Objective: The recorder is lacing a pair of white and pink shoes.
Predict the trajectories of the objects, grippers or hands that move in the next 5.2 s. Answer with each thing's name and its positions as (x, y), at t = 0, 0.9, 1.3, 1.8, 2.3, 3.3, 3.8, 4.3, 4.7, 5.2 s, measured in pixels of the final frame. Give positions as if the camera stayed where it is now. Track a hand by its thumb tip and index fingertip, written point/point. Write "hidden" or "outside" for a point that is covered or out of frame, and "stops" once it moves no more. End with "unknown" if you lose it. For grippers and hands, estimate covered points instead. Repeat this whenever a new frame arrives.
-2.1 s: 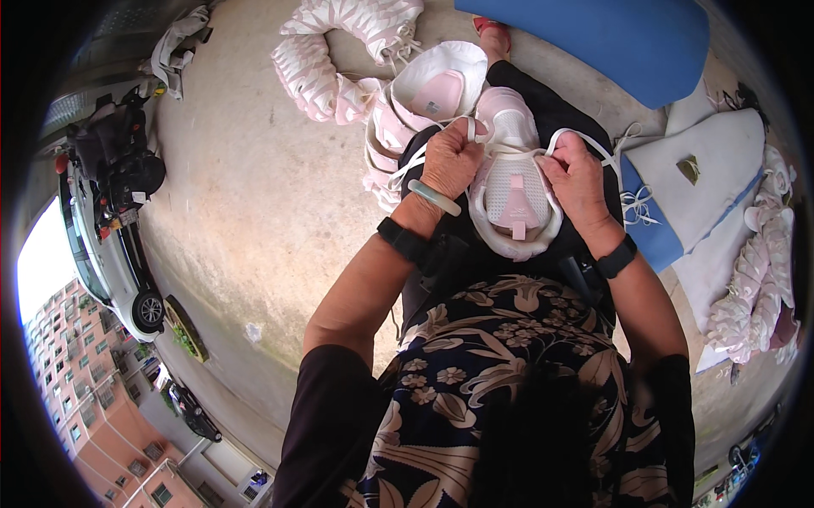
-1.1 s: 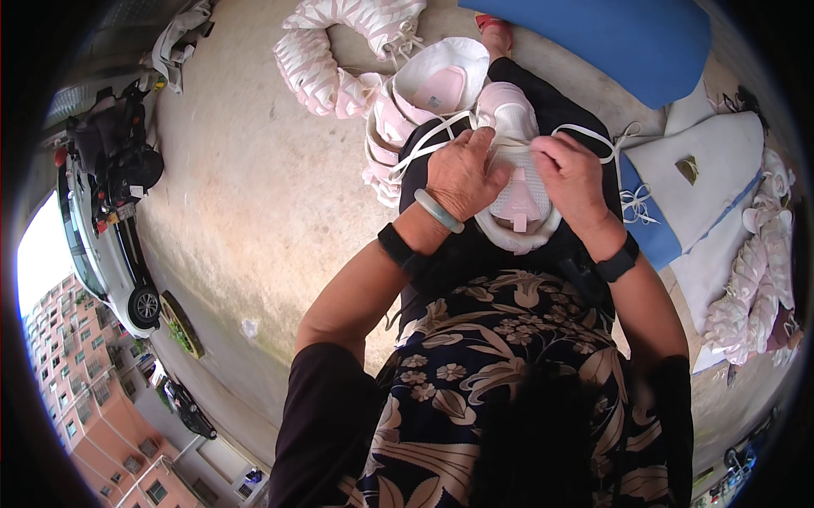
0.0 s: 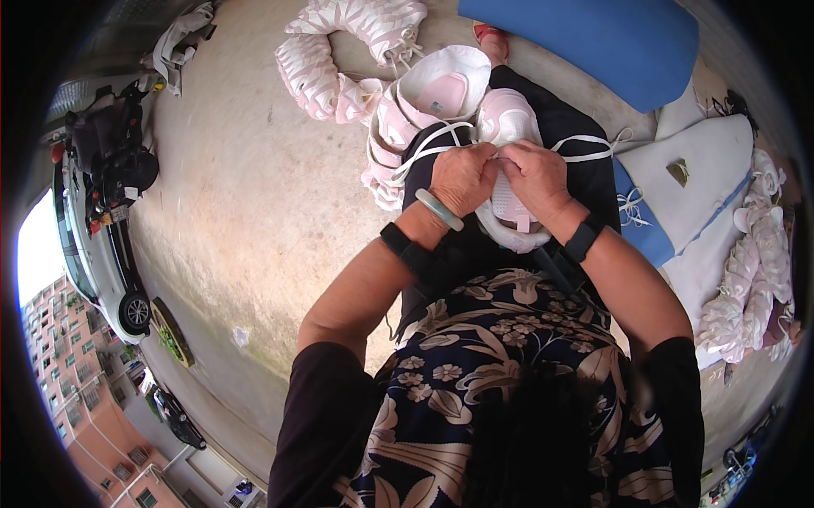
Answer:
flat white shoelace: (506, 149) (499, 149) (499, 154) (500, 150) (517, 158) (521, 177) (509, 166) (537, 164) (528, 160) (526, 157)
stack of white shoe uppers with pink tongue: (440, 90) (362, 136) (340, 217) (340, 202) stops
left hand: (488, 164)/(494, 150) (400, 223)/(397, 221) (434, 236)/(429, 230) (493, 176)/(490, 162) (490, 185)/(493, 162) (494, 172)/(489, 178) (479, 141)/(483, 158) (518, 174)/(522, 167) (509, 177)/(513, 172) (509, 178)/(513, 170)
right hand: (504, 161)/(505, 157) (513, 160)/(513, 159) (511, 166)/(512, 164) (505, 168)/(506, 164) (673, 263)/(674, 264) (540, 195)/(545, 179) (586, 212)/(593, 217) (555, 182)/(566, 176) (557, 154)/(541, 147) (550, 169)/(544, 166)

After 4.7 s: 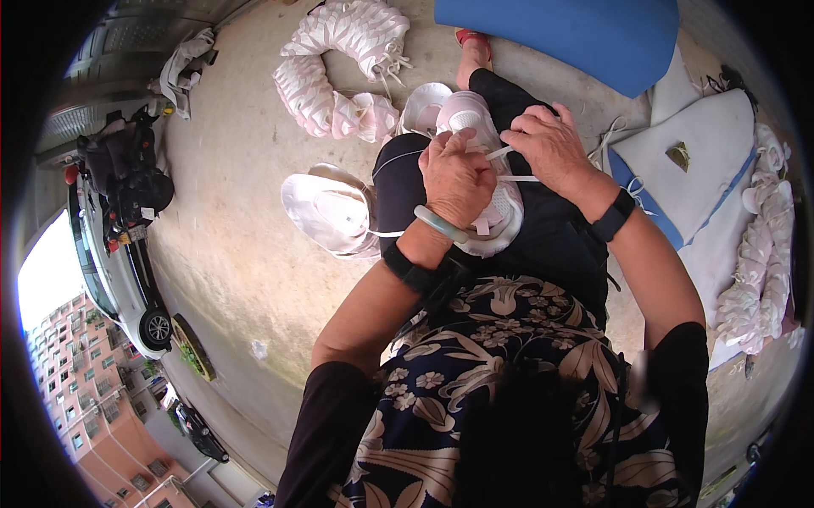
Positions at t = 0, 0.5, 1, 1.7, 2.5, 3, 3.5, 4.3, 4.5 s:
flat white shoelace: (499, 154) (495, 151) (495, 147) (493, 147) (494, 148) (466, 169) (474, 165) (482, 158) (486, 160)
left hand: (481, 173)/(484, 168) (483, 175)/(486, 166) (486, 175)/(487, 163) (486, 172)/(487, 157) (471, 165)/(471, 156) (271, 271)/(266, 269) (373, 197)/(370, 189) (474, 199)/(459, 180) (466, 190)/(456, 176)
right hand: (527, 144)/(510, 139) (519, 160)/(512, 157) (519, 154)/(513, 154) (507, 159)/(508, 158) (505, 173)/(508, 161) (496, 198)/(501, 180) (507, 194)/(515, 178) (507, 208)/(512, 180) (519, 161)/(516, 142)

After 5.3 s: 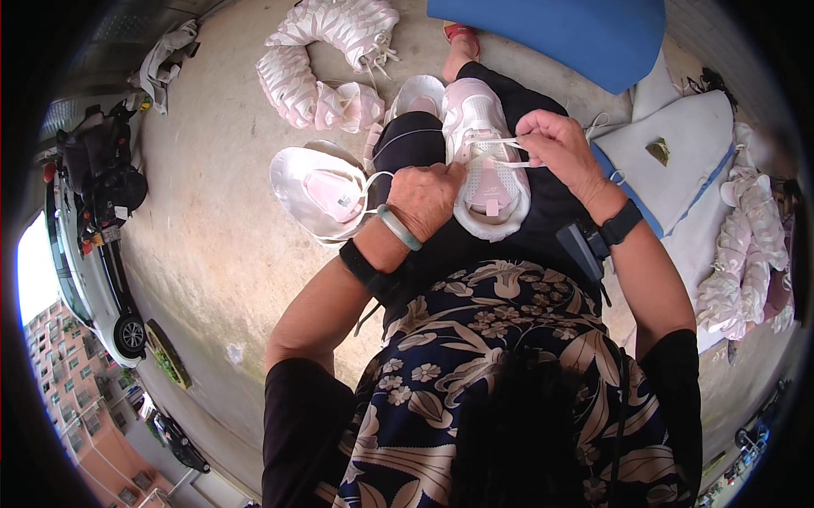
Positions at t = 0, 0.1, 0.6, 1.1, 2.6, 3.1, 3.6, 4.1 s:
left hand: (452, 182)/(455, 172) (453, 182)/(456, 173) (456, 177)/(452, 173) (448, 173)/(446, 172) (320, 218)/(326, 209) (223, 257)/(224, 256) (343, 241)/(345, 252) (418, 228)/(409, 236)
right hand: (522, 137)/(519, 141) (519, 141)/(522, 148) (506, 130)/(519, 151) (504, 143)/(516, 145) (561, 182)/(567, 187) (710, 210)/(710, 204) (618, 201)/(613, 208) (560, 210)/(557, 214)

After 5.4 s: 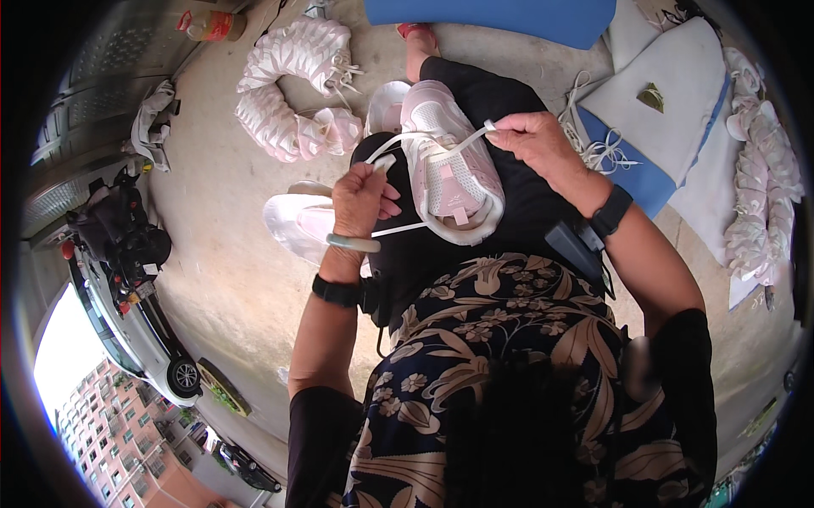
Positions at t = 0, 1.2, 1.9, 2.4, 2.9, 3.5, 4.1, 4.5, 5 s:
left hand: (382, 171)/(388, 175) (398, 167)/(412, 170) (414, 170)/(419, 176) (419, 167)/(416, 168) (431, 165)/(423, 163) (433, 191)/(422, 183) (436, 182)/(430, 165) (506, 195)/(506, 192) (446, 183)/(446, 174)
right hand: (489, 138)/(490, 134) (484, 151)/(483, 152) (473, 148)/(481, 147) (474, 149)/(482, 144) (476, 148)/(491, 146) (447, 174)/(444, 171) (515, 193)/(524, 200) (526, 202)/(533, 204) (477, 181)/(478, 165)

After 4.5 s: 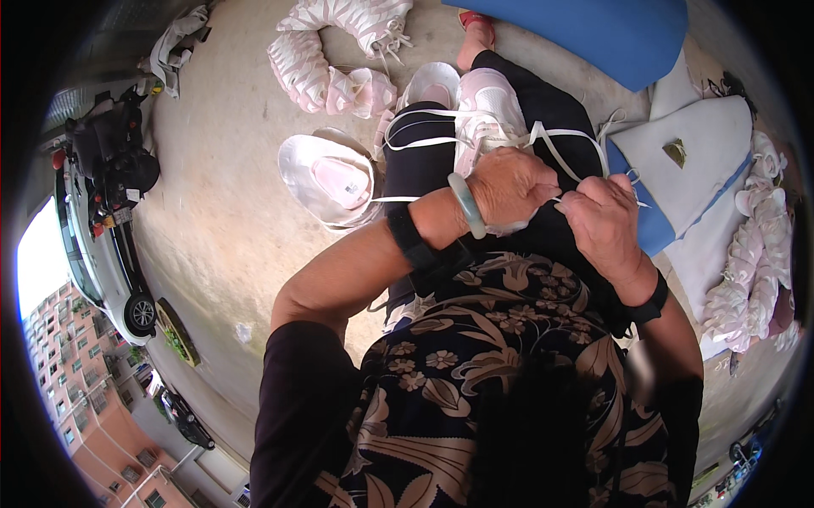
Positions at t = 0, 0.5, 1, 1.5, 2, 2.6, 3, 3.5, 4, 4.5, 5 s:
flat white shoelace: (506, 137) (509, 141) (505, 140) (503, 135) (503, 133) (502, 130) (512, 152) (496, 133) (491, 145) (494, 142) (513, 146)
left hand: (550, 195)/(549, 193) (493, 168)/(495, 159) (481, 166)/(477, 154) (487, 173)/(496, 168) (487, 164)/(486, 149) (489, 164)/(494, 151) (475, 136)/(490, 116) (437, 115)/(444, 102) (403, 116)/(409, 114) (460, 150)/(462, 141) (492, 159)/(494, 158)
right hand: (569, 206)/(575, 210) (524, 175)/(531, 159) (519, 177)/(531, 162) (519, 172)/(529, 155) (522, 168)/(528, 150) (514, 161)/(514, 154) (586, 177)/(590, 177) (524, 169)/(532, 160) (630, 195)/(633, 199) (650, 246)/(655, 245) (511, 180)/(515, 137)

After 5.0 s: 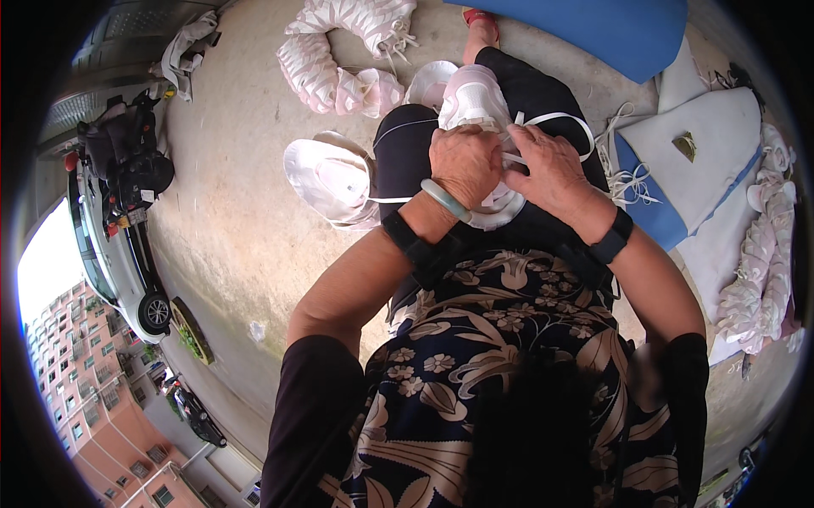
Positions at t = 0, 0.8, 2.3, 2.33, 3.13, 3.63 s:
flat white shoelace: (511, 137) (512, 134) (494, 145) (492, 145) (492, 143) (486, 138)
left hand: (490, 151)/(493, 150) (500, 152)/(496, 146) (383, 186)/(379, 179) (402, 179)/(398, 170) (470, 165)/(464, 159) (437, 164)/(430, 166)
right hand: (511, 171)/(513, 128) (522, 160)/(515, 129) (533, 142)/(532, 142) (527, 141)/(528, 146) (520, 143)/(522, 145) (515, 138)/(521, 140)

